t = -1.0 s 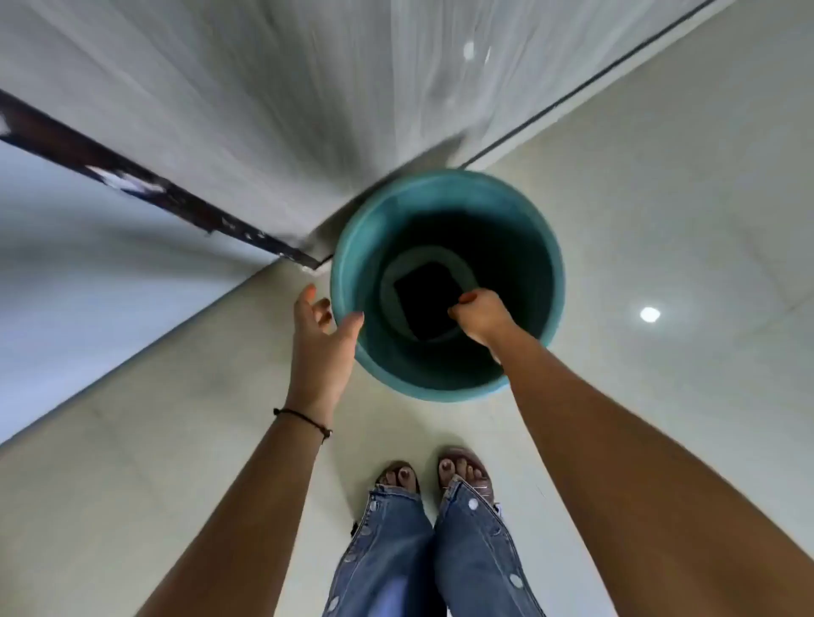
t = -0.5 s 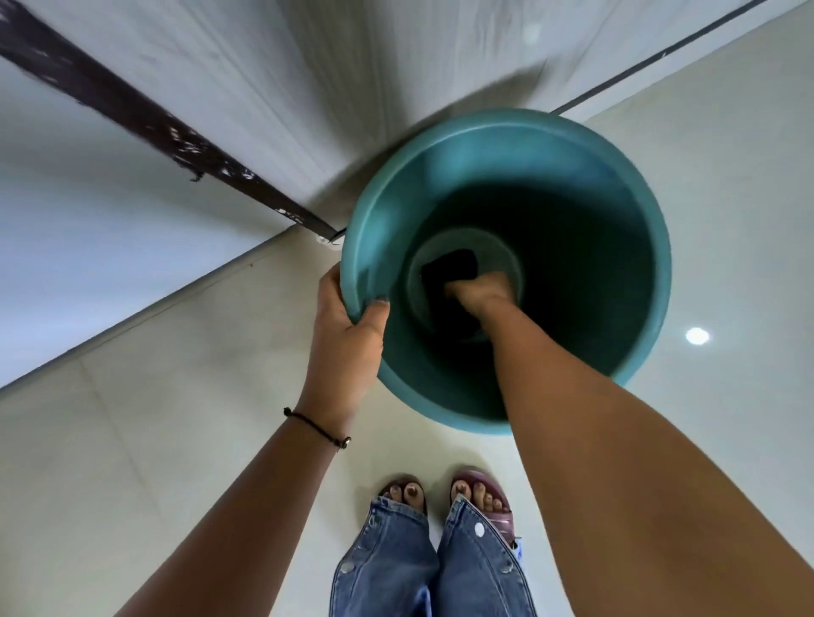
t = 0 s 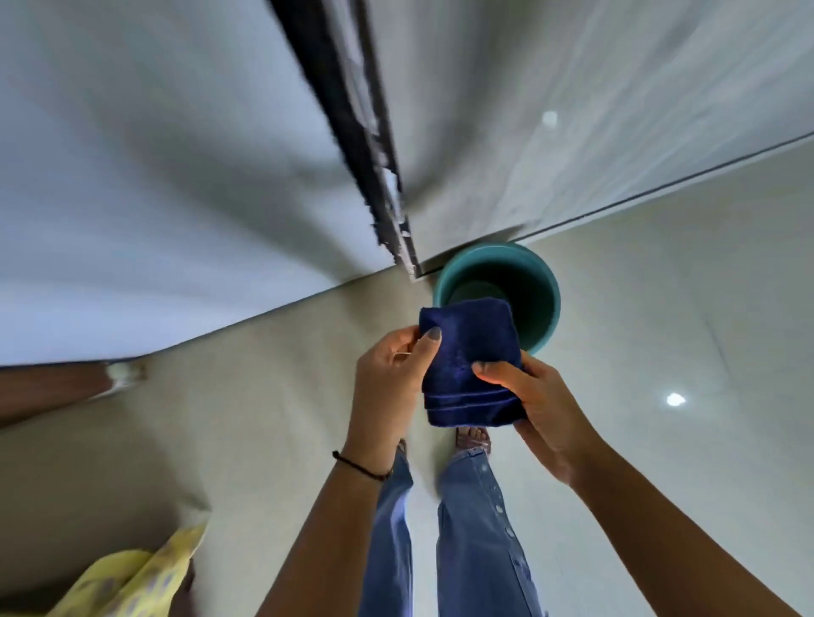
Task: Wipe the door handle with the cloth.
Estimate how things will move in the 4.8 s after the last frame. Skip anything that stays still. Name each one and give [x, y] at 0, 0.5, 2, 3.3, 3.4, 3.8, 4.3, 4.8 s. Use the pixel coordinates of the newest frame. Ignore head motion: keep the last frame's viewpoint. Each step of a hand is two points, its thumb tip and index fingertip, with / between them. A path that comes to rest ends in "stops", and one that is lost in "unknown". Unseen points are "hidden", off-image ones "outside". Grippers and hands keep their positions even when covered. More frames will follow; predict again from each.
dark blue cloth: [471, 361] outside hidden hidden hidden outside hidden hidden
right hand: [473, 376]/[465, 359] outside unknown

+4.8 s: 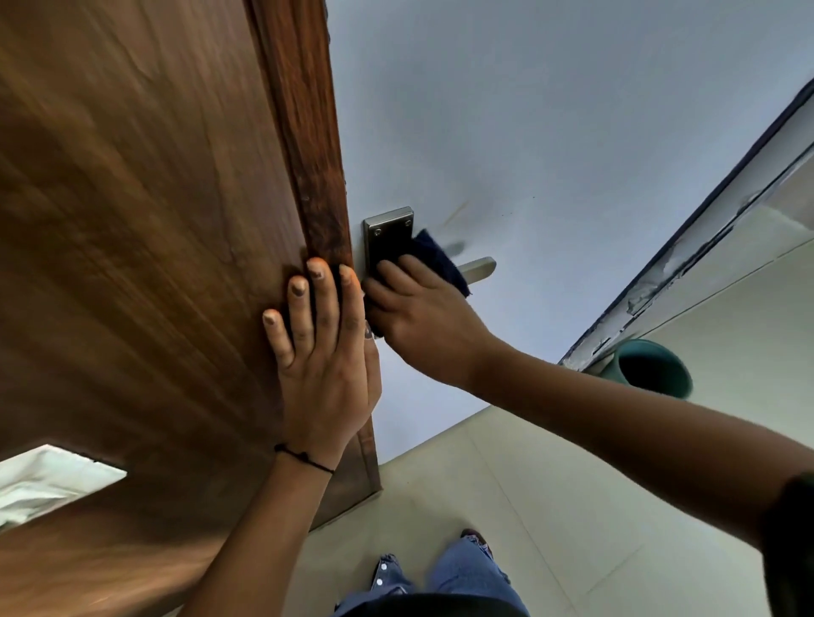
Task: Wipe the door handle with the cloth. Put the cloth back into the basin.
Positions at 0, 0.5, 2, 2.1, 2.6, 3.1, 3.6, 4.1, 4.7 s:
dark blue cloth: [420, 261] [409, 288] [486, 270] [487, 301] [438, 323] [478, 298] [553, 288] outside outside
left hand: [358, 321]/[337, 261] [359, 332]/[339, 262] [354, 328]/[333, 262] [353, 328]/[334, 264] [353, 325]/[331, 258] [353, 324]/[328, 257] [491, 329]/[486, 252] outside outside
right hand: [381, 305]/[376, 304] [414, 337]/[424, 348] [484, 270]/[483, 247] [496, 280]/[495, 270] [435, 317]/[445, 291] [497, 282]/[508, 271] [582, 263]/[574, 255] outside outside

